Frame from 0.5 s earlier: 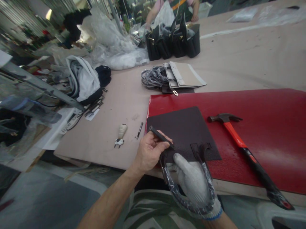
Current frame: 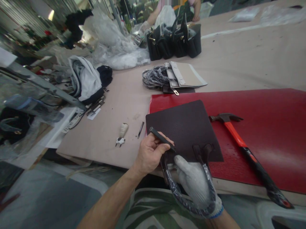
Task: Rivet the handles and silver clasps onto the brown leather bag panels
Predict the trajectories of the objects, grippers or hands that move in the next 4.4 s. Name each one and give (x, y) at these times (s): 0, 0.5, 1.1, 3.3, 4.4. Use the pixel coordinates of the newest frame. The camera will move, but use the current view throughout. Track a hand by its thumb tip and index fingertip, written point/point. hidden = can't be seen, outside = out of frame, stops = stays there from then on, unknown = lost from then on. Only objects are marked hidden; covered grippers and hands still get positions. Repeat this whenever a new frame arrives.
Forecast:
plain brown leather panel with handle: (183, 137) (182, 137) (180, 138) (176, 135) (176, 135)
red and black claw hammer: (244, 147) (244, 147) (244, 147) hidden (200, 132)
flat dark metal punch: (162, 139) (162, 140) (163, 135) (173, 140) (164, 141)
left hand: (170, 144)/(166, 140) (169, 145)/(166, 141) (170, 142)/(170, 139) (173, 147)/(175, 143) (169, 143)/(171, 141)

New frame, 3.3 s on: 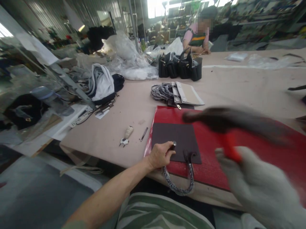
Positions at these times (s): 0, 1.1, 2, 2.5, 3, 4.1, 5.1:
plain brown leather panel with handle: (176, 142) (176, 142) (176, 142) (171, 148) (171, 156) (176, 160) (177, 158)
red and black claw hammer: hidden (196, 145) (197, 145) (210, 146) stops
flat dark metal punch: (173, 146) (166, 146) (167, 144) (164, 152) (161, 146) (166, 155) (166, 155)
left hand: (172, 152)/(174, 149) (170, 148)/(172, 146) (170, 148)/(171, 145) (171, 160)/(167, 157) (167, 152)/(164, 148) (173, 162)/(168, 157) (172, 162)/(170, 159)

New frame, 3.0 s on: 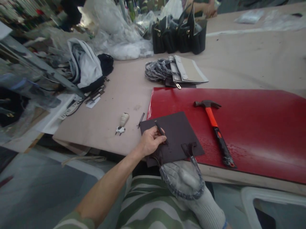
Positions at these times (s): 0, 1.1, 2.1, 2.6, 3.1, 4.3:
plain brown leather panel with handle: (172, 139) (178, 144) (179, 142) (179, 130) (174, 132) (174, 132)
red and black claw hammer: (216, 128) (216, 128) (216, 128) (216, 128) (216, 128) (271, 154)
flat dark metal punch: (160, 130) (165, 140) (166, 139) (176, 123) (178, 132) (180, 135)
left hand: (167, 137)/(163, 132) (175, 147)/(169, 142) (172, 147)/(171, 144) (178, 133)/(178, 131) (177, 139)/(177, 137) (178, 141)/(178, 139)

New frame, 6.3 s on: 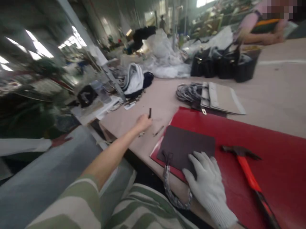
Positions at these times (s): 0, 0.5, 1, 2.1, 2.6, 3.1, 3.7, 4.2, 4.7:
red and black claw hammer: (254, 188) (254, 188) (254, 188) (254, 188) (254, 188) (254, 188) (262, 197) (237, 185) (302, 182)
thin silver hole punch: (159, 131) (159, 131) (159, 131) (160, 126) (179, 142) (180, 144) (181, 146) (184, 149) (185, 149)
left hand: (158, 118)/(156, 116) (154, 148)/(156, 148) (158, 155)/(160, 152) (163, 128)/(161, 128) (183, 144)/(181, 144) (182, 146)/(183, 147) (182, 150)/(183, 151) (183, 152)/(184, 154) (183, 153)/(184, 154)
right hand: (191, 171)/(192, 160) (197, 169)/(199, 160) (187, 171)/(193, 164) (184, 164)/(191, 148) (185, 162)/(191, 148) (185, 163)/(192, 148) (247, 182)/(264, 180) (229, 167)/(226, 174) (239, 165)/(248, 167)

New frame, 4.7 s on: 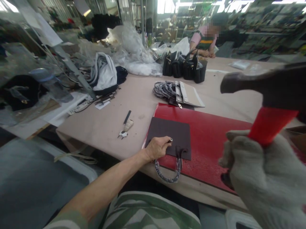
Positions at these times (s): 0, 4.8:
brown leather panel with silver clasp and beige backing: (189, 95) (201, 89)
red and black claw hammer: (253, 143) (220, 164)
thin silver hole punch: (170, 141) (146, 132)
left hand: (169, 145)/(170, 145) (185, 85)/(184, 85)

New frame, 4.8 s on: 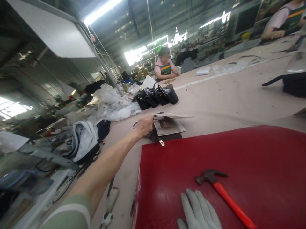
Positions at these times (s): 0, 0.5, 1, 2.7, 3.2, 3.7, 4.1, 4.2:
brown leather panel with silver clasp and beige backing: (170, 116) (138, 157) (161, 211) (178, 215) (165, 203) (167, 203) stops
flat dark metal punch: (110, 186) (110, 186) (110, 186) (110, 186) (110, 186) (110, 186) (110, 186) (110, 179)
left hand: (152, 120)/(152, 120) (127, 217)/(128, 226) outside (138, 214)/outside (138, 201)/(137, 220) (122, 198)/(123, 204) (104, 187)/(102, 191) (108, 184)/(104, 189)

